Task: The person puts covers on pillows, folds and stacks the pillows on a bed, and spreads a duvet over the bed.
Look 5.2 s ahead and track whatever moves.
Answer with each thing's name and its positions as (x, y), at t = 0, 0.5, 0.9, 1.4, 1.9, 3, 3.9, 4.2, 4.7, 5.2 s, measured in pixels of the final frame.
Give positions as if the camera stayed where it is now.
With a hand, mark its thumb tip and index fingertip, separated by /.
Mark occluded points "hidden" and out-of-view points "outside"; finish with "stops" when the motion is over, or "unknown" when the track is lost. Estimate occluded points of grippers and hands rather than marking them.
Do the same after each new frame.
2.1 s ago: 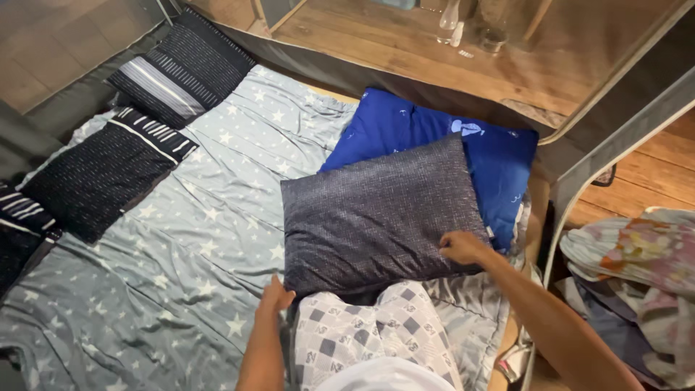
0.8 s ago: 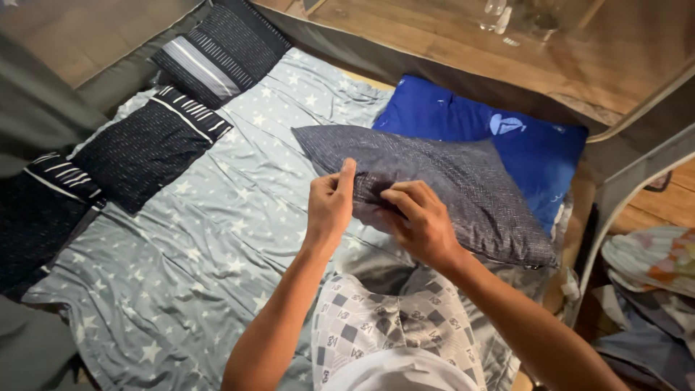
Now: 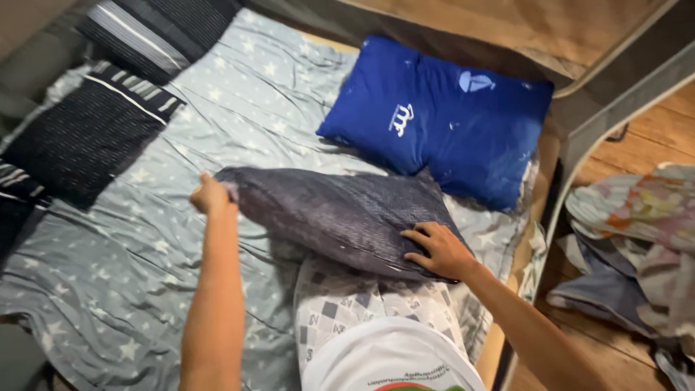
dark gray zippered pillowcase: (342, 219) (354, 230) (322, 228) (311, 227) (306, 226) (308, 227) (314, 210) (338, 190) (389, 183) (360, 173)
blue pillow with white logo: hidden hidden hidden hidden hidden hidden hidden hidden (389, 164) (365, 151)
left hand: (202, 171)/(219, 184) (302, 216)/(294, 209) (413, 239)/(407, 224) (398, 214)/(393, 205) (394, 209)/(387, 199) (396, 211)/(385, 210) (368, 207)/(363, 212) (324, 205)/(319, 210) (244, 191)/(240, 196) (219, 167)/(216, 170)
right hand: (409, 259)/(409, 237) (443, 232)/(472, 216) (437, 203)/(428, 198) (420, 176)/(408, 173) (393, 204)/(394, 178) (396, 199)/(391, 176) (440, 135)/(438, 136) (472, 117)/(469, 120) (546, 107)/(542, 116) (507, 89)/(509, 84)

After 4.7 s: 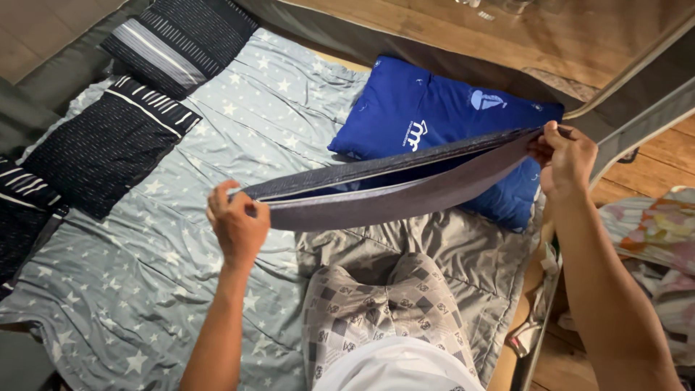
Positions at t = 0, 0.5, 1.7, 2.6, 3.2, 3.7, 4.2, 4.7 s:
dark gray zippered pillowcase: (396, 195) (367, 185) (395, 187) (381, 224) (382, 238) (370, 222) (397, 223) (404, 196)
blue pillow with white logo: (396, 177) (373, 165) (362, 189) (345, 171) (389, 141) (421, 127) (449, 141) (415, 123)
left hand: (255, 203)/(251, 207) (231, 179)/(228, 182) (236, 168)/(238, 172) (232, 165)/(230, 168) (219, 188)/(215, 194) (248, 211)/(247, 214) (297, 199)/(295, 200) (326, 195)/(323, 196)
right hand: (550, 123)/(546, 131) (511, 105)/(513, 100) (292, 206)/(289, 174) (369, 142)/(367, 137) (482, 94)/(485, 103) (528, 112)/(521, 109) (535, 143)/(532, 147) (467, 197)/(481, 175)

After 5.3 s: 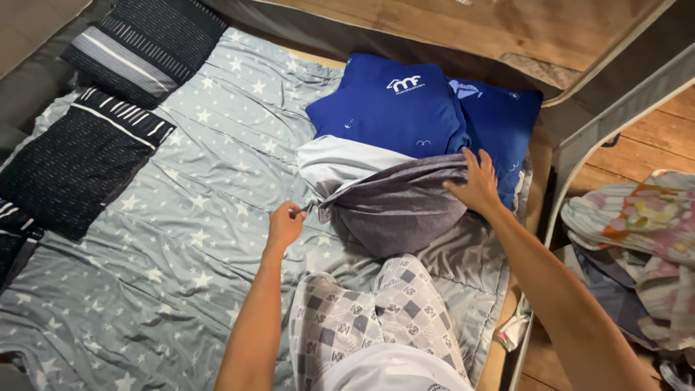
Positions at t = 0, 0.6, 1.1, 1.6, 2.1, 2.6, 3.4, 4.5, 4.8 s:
dark gray zippered pillowcase: (389, 195) (386, 206) (385, 224) (339, 213) (295, 173) (285, 169) (265, 203) (241, 202) (241, 202)
blue pillow with white logo: (393, 117) (389, 112) (381, 113) (385, 60) (426, 59) (440, 73) (428, 113) (431, 123) (433, 95)
left hand: (304, 214)/(297, 210) (324, 176)/(301, 172) (315, 177)/(319, 187) (266, 216)/(261, 233) (191, 207)/(189, 225) (149, 205)/(158, 218) (255, 185)/(236, 184) (354, 136)/(345, 130) (343, 90)/(332, 80)
right hand: (446, 188)/(468, 148) (429, 124)/(460, 109) (401, 144)/(408, 137) (420, 76)/(418, 81) (457, 54)/(439, 47) (489, 67)/(476, 58) (458, 110)/(440, 108) (505, 129)/(513, 141) (524, 116)/(540, 120)

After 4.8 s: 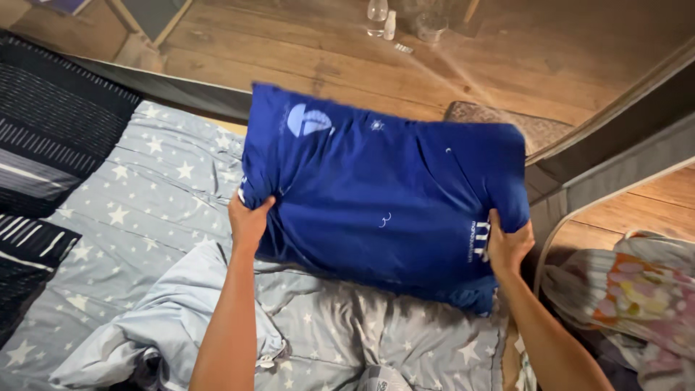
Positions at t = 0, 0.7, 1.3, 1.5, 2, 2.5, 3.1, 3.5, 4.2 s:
dark gray zippered pillowcase: (174, 320) (174, 320) (204, 327) (213, 326) (213, 295) (214, 245) (428, 195) outside outside
blue pillow with white logo: (382, 195) (362, 209) stops
left hand: (272, 201)/(257, 188) (236, 258)/(209, 245) (165, 361)/(125, 326) (169, 357)/(159, 350) (137, 307)/(139, 281) (128, 310)/(121, 285) (288, 245)/(299, 244) (442, 249)/(447, 251) (436, 254)/(439, 257)
right hand: (491, 210)/(510, 211) (426, 220)/(473, 203) (240, 250)/(258, 208) (216, 265)/(226, 227) (224, 307)/(213, 259) (218, 237)/(209, 238) (495, 219)/(467, 202) outside outside

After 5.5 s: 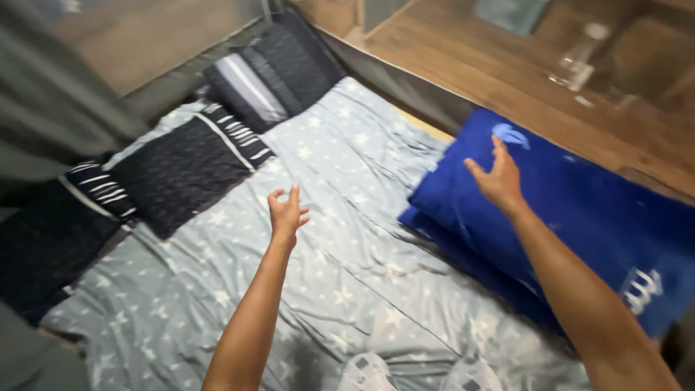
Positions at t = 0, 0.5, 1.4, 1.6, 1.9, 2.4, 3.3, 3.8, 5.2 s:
black pillow with white stripes: (190, 168) (190, 168) (190, 168) (190, 168) (190, 168) (190, 168) (190, 168) (190, 168) (220, 160)
left hand: (296, 188)/(285, 192) (213, 149)/(168, 151) (188, 118)/(141, 126) (202, 116)/(159, 127) (200, 130)/(160, 142) (208, 164)/(184, 180) (207, 192)/(199, 198) (196, 197)/(197, 201) (209, 185)/(201, 190)
right hand: (467, 163)/(495, 140) (319, 123)/(338, 83) (243, 80)/(250, 43) (246, 79)/(251, 46) (250, 87)/(257, 59) (244, 124)/(255, 106) (239, 155)/(244, 166) (240, 156)/(243, 163) (248, 157)/(255, 171)

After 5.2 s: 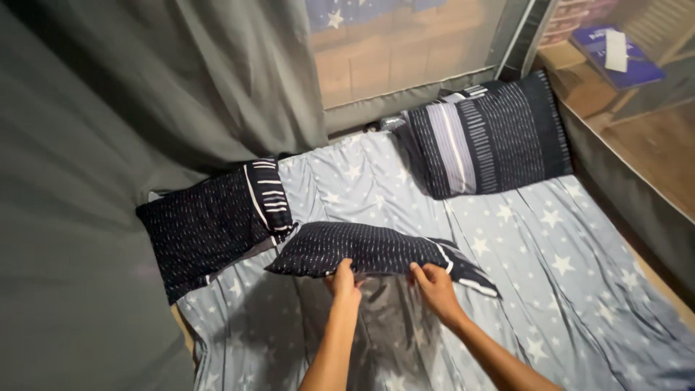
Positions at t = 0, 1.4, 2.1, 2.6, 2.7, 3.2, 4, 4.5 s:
black pillow with white stripes: (380, 252) outside outside outside outside outside outside hidden
left hand: (350, 259)/(338, 256) (494, 336)/(468, 356) outside outside outside outside outside outside
right hand: (414, 265)/(414, 286) outside outside outside outside outside outside outside

